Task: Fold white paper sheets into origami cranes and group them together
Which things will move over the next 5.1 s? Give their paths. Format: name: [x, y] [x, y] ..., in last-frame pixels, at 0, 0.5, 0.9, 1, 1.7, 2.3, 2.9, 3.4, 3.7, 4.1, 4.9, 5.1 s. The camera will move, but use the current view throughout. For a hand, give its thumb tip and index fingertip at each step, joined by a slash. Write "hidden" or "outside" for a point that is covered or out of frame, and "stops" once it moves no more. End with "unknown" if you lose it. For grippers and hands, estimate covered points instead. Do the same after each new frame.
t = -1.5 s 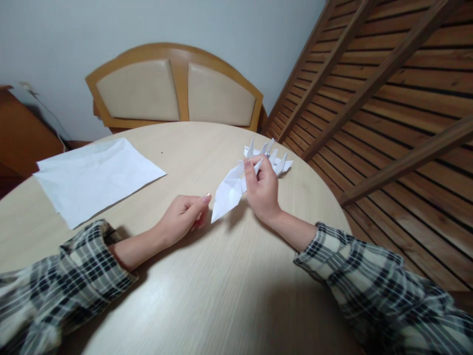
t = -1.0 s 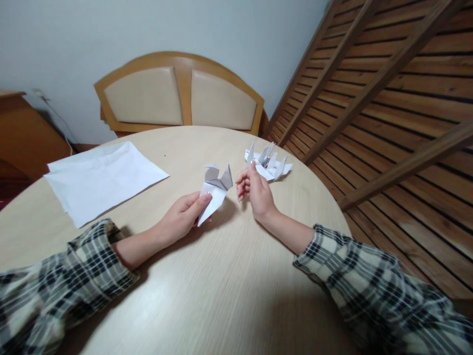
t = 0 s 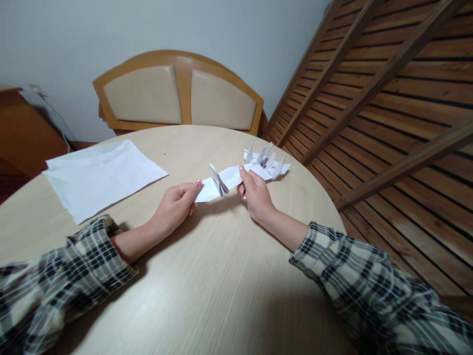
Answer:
white origami crane: [220, 185] [222, 183] [222, 183] [222, 185] [215, 190] [216, 189] [215, 178] [246, 156] stops
creased white paper sheet: [106, 180] [106, 180] [106, 180] [106, 180] [106, 180] [106, 180] [106, 180] [106, 180] [106, 180] [96, 179] [194, 191] [196, 184]
left hand: [203, 182]/[194, 208] [203, 182]/[194, 208] [203, 183]/[197, 206] [206, 185]/[201, 205] [205, 184]/[207, 197] [205, 182]/[204, 199] [188, 168]/[186, 184] [191, 175]/[186, 185] [171, 178]/[168, 174] [150, 176]/[141, 182] [206, 216]/[215, 211] [170, 173]/[165, 159]
right hand: [238, 163]/[240, 183] [243, 160]/[243, 179] [243, 159]/[243, 179] [241, 160]/[242, 180] [217, 183]/[221, 197] [223, 175]/[225, 190] [238, 166]/[241, 176] [251, 165]/[243, 159] [238, 170]/[233, 170] [236, 173]/[230, 174] [215, 192]/[213, 185] [221, 192]/[219, 185]

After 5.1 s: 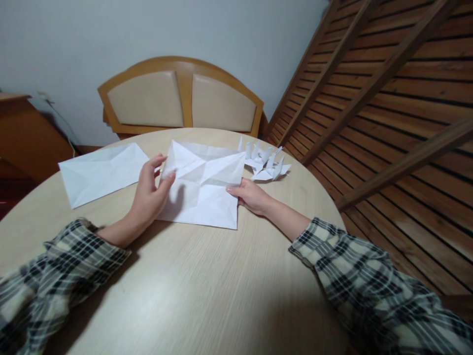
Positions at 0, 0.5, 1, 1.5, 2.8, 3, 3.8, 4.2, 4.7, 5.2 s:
creased white paper sheet: [200, 184] [204, 181] [202, 183] [184, 183] [211, 186] [204, 193] [203, 205] [204, 207] [204, 205] [199, 201]
left hand: [175, 174]/[170, 161] [180, 179]/[178, 179] [162, 164]/[164, 166] [185, 180]/[183, 170] [201, 205]/[208, 190] [200, 212]/[209, 200] [196, 219]/[202, 218] [199, 222]/[209, 224] [206, 225]/[217, 220] [209, 218]/[205, 222]
right hand: [224, 192]/[221, 186] [228, 189]/[227, 180] [237, 182]/[233, 180] [218, 212]/[199, 210] [234, 187]/[220, 171] [235, 189]/[221, 185] [225, 202]/[238, 205] [219, 197]/[227, 199] [221, 198]/[222, 193] [235, 190]/[224, 189]

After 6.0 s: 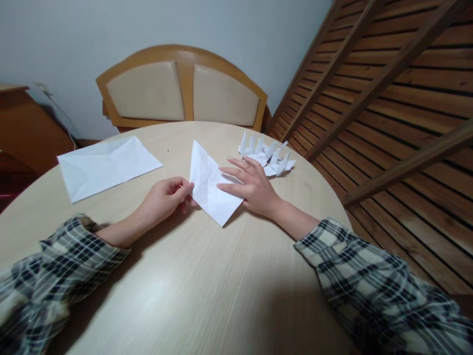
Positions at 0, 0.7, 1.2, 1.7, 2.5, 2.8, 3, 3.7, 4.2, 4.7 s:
creased white paper sheet: [213, 187] [209, 200] [204, 189] [210, 190] [209, 183] [214, 175] [213, 184] [214, 189] [216, 203] [215, 189]
left hand: [196, 186]/[192, 197] [191, 197]/[201, 187] [198, 200]/[202, 188] [205, 200]/[202, 193] [204, 201]/[203, 192] [200, 188]/[201, 187] [196, 181]/[197, 186] [200, 185]/[198, 191] [202, 188]/[198, 201] unknown
right hand: [229, 192]/[216, 189] [228, 208]/[211, 202] [224, 198]/[218, 201] [225, 191]/[222, 181] [224, 183]/[228, 184] [227, 174]/[230, 180] [228, 174]/[227, 172] [220, 191]/[217, 175] [210, 202]/[211, 190] [225, 182]/[218, 176]

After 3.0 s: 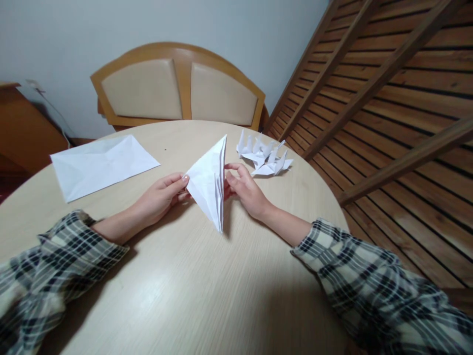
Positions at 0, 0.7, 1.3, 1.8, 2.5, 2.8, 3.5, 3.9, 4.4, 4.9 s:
creased white paper sheet: [210, 182] [211, 187] [214, 201] [213, 188] [202, 188] [204, 188] [205, 197] [211, 199] [211, 199] [215, 202]
left hand: [193, 180]/[194, 185] [197, 183]/[195, 189] [199, 187]/[195, 200] unknown
right hand: [225, 172]/[224, 170] [217, 189]/[214, 173] [208, 200]/[208, 189] [222, 180]/[215, 174] [224, 191]/[201, 169] [232, 193]/[203, 178] [223, 202]/[206, 193] [234, 201]/[211, 195] [228, 199]/[217, 199] [224, 192]/[222, 195]

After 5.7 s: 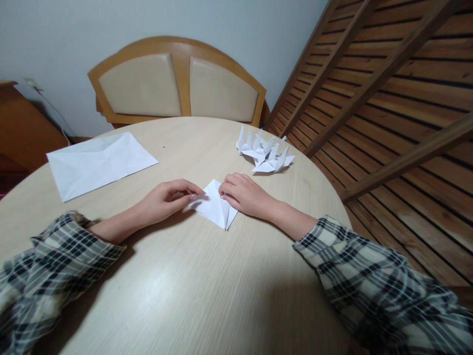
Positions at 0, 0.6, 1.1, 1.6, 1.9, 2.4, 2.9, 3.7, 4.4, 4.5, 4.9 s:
left hand: [195, 198]/[203, 195] [200, 203]/[209, 203] [194, 206]/[210, 208] [202, 208]/[215, 205] [203, 204]/[206, 205] [204, 199]/[196, 200] [208, 210]/[199, 200] [209, 212]/[202, 196] [193, 215]/[199, 202] [192, 216]/[200, 203] [190, 211]/[199, 202]
right hand: [221, 195]/[221, 197] [225, 192]/[221, 195] [227, 191]/[222, 195] [224, 194]/[218, 197] [223, 197]/[216, 198] [213, 211]/[208, 196] [213, 210]/[208, 195] [217, 192]/[224, 200] [218, 200]/[225, 203] [218, 203]/[225, 203] [226, 212]/[224, 202]

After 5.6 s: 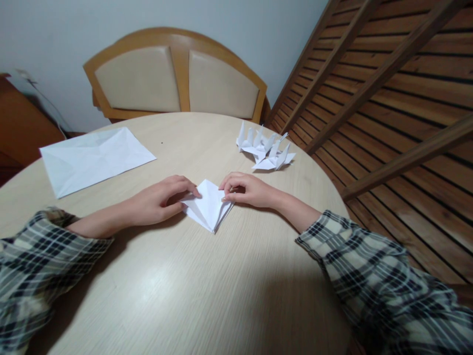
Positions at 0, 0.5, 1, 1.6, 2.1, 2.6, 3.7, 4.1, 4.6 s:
creased white paper sheet: [209, 205] [210, 205] [209, 199] [210, 195] [210, 197] [206, 198] [205, 199] [207, 201] [208, 196]
left hand: [187, 204]/[199, 198] [186, 200]/[183, 205] [188, 191]/[183, 195] [184, 177]/[194, 188] [194, 191]/[201, 189] [199, 193]/[187, 196] [196, 188]/[199, 175] [200, 196]/[202, 173] [198, 192]/[201, 171]
right hand: [222, 200]/[226, 199] [226, 209]/[220, 197] [224, 187]/[225, 194] [225, 182]/[231, 191] [223, 183]/[227, 192] [221, 184]/[230, 193] [213, 191]/[212, 190] [214, 194]/[215, 190] [217, 189]/[218, 158]

